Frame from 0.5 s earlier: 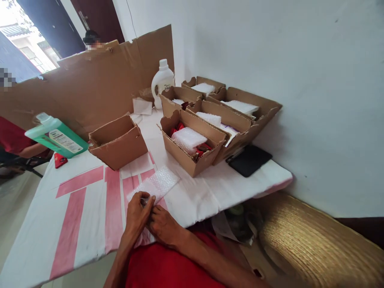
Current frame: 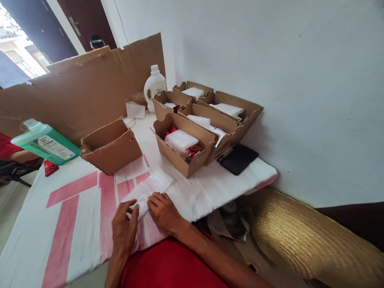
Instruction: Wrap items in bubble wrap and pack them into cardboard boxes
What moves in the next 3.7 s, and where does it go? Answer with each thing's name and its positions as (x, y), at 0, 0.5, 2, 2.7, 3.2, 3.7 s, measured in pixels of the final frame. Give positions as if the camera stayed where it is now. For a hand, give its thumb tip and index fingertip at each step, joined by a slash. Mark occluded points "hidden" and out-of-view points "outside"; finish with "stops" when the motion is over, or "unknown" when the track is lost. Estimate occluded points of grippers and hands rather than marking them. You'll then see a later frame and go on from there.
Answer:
clear bubble wrap sheet: (146, 193) (140, 201) (160, 198) (162, 193) (108, 137) (109, 139)
left hand: (136, 205)/(135, 202) (132, 215)/(126, 219) (165, 217)/(167, 200) (157, 189)/(155, 189) (103, 136)/(101, 141) (81, 139)/(78, 141)
right hand: (149, 207)/(148, 207) (144, 223)/(141, 214) (173, 206)/(165, 199) (178, 197)/(175, 185) unknown

